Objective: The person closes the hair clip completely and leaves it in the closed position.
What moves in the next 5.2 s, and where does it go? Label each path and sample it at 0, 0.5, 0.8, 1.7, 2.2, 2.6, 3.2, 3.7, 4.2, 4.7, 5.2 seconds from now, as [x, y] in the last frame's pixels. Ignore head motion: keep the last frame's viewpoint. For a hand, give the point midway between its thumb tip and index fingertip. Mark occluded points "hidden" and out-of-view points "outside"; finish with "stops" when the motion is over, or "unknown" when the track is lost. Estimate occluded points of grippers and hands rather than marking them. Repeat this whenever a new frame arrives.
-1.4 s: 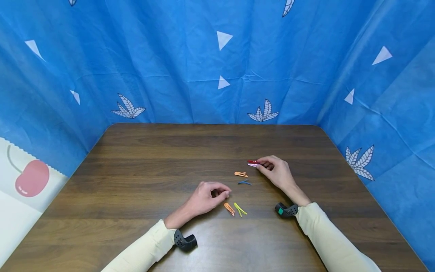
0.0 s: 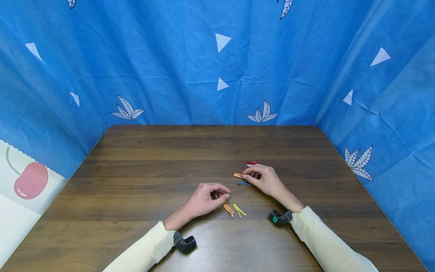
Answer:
orange snap hair clip: [239, 175] [240, 175] [240, 174] [235, 179] [233, 185] [232, 191] [232, 194] stops
right hand: [243, 177] [244, 177] [245, 175] [240, 180] [237, 186] [237, 192] [236, 196] [236, 195] [236, 196] [234, 199] [234, 199]

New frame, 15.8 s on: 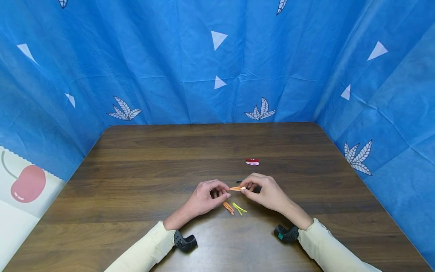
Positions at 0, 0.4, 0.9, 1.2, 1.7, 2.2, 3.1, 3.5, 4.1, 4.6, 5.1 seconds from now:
orange snap hair clip: [237, 188] [242, 181] [249, 173] [252, 169] stops
right hand: [241, 192] [247, 185] [254, 176] [256, 172] [258, 170] [258, 170] [258, 169] [257, 169] [259, 169] [256, 172] [250, 177]

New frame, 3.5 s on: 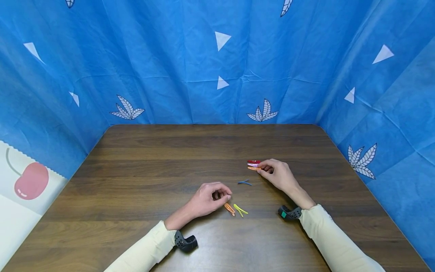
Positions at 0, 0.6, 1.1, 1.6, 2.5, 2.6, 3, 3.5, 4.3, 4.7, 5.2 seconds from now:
blue snap hair clip: [244, 182] [244, 182] [244, 182] [244, 182] [244, 182] [244, 182] [244, 182] [245, 182] [244, 185] [242, 187] [237, 189]
right hand: [259, 171] [260, 171] [257, 174] [251, 179] [248, 184] [248, 184] [248, 184] [248, 185] [247, 188] [245, 190] [243, 194]

